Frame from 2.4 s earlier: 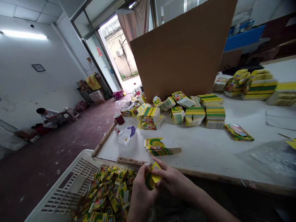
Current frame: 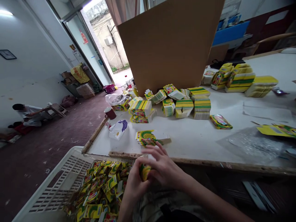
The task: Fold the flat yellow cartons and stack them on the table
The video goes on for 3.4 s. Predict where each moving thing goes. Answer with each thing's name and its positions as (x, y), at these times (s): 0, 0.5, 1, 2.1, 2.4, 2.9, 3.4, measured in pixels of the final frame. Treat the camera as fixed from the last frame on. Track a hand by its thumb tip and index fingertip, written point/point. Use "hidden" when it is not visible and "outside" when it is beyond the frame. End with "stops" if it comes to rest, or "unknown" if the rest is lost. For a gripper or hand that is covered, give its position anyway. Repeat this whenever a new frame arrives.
yellow carton: (146, 135) (146, 135) (146, 135) (135, 160) (131, 170) (146, 162) (148, 162)
left hand: (152, 175)/(144, 158) (153, 174)/(146, 159) (149, 175)/(142, 158) (127, 162)/(133, 154) (116, 166)/(131, 160) (144, 176)/(133, 151) (155, 169)/(138, 153)
right hand: (148, 169)/(140, 160) (147, 167)/(141, 151) (155, 171)/(145, 164) (145, 171)/(142, 154) (139, 186)/(136, 167) (152, 163)/(146, 166) (149, 154)/(161, 139)

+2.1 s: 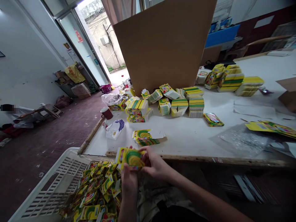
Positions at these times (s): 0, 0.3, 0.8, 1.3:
yellow carton: (131, 158) (128, 168) (143, 160) (144, 160)
left hand: (123, 161)/(130, 152) (113, 165)/(128, 158) (141, 174)/(130, 150) (152, 166)/(135, 152)
right hand: (142, 169)/(138, 152) (136, 184)/(133, 165) (148, 160)/(143, 164) (146, 152)/(157, 138)

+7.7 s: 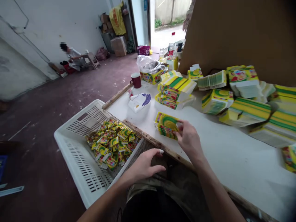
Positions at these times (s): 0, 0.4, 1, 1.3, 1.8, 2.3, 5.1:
yellow carton: (168, 123) (153, 144) (165, 150) (166, 159) (173, 161) (169, 159) hidden
yellow carton: hidden (169, 123) (169, 123) (169, 123) (169, 123) (169, 123) (171, 159)
left hand: (166, 168)/(164, 153) (155, 140)/(164, 140) (166, 145)/(167, 142) (176, 174)/(173, 139) (177, 169)/(183, 150) (177, 166)/(174, 149) (169, 178)/(171, 148)
right hand: (176, 131)/(177, 123) (164, 160)/(166, 146) (181, 159)/(180, 161) (189, 168)/(179, 164) (188, 160)/(179, 144) (179, 167)/(172, 153) (181, 169)/(173, 165)

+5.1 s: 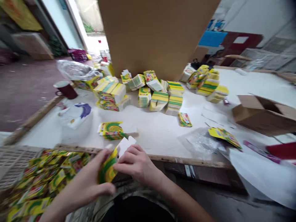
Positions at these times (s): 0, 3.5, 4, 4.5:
yellow carton: (111, 128) hidden (127, 132) (128, 132)
right hand: (120, 168)/(112, 169) (156, 131)/(155, 133) (144, 135)/(146, 127) (145, 134)/(146, 128)

